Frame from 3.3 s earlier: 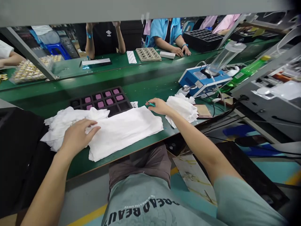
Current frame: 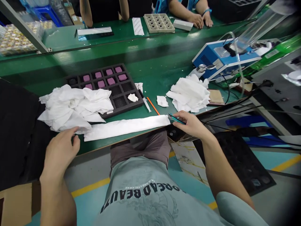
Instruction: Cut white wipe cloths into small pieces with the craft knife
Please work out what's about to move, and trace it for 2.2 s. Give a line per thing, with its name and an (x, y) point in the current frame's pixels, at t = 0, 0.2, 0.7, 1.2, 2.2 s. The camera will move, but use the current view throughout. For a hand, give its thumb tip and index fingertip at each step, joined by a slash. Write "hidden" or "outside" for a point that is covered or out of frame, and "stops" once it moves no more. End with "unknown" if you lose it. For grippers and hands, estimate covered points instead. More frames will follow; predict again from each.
white wipe cloth: (128, 127) (131, 124) (129, 123) (128, 123) (140, 124)
teal craft knife: (179, 121) (175, 118) (176, 129) (177, 132) (160, 142)
left hand: (79, 134)/(82, 126) (118, 124)/(117, 117) (135, 122)/(132, 114) (136, 124)/(131, 121) (148, 121)/(143, 116)
right hand: (172, 122)/(170, 119) (173, 119)/(169, 118) (176, 132)/(170, 130) (180, 129)/(172, 139) (159, 145)/(154, 141)

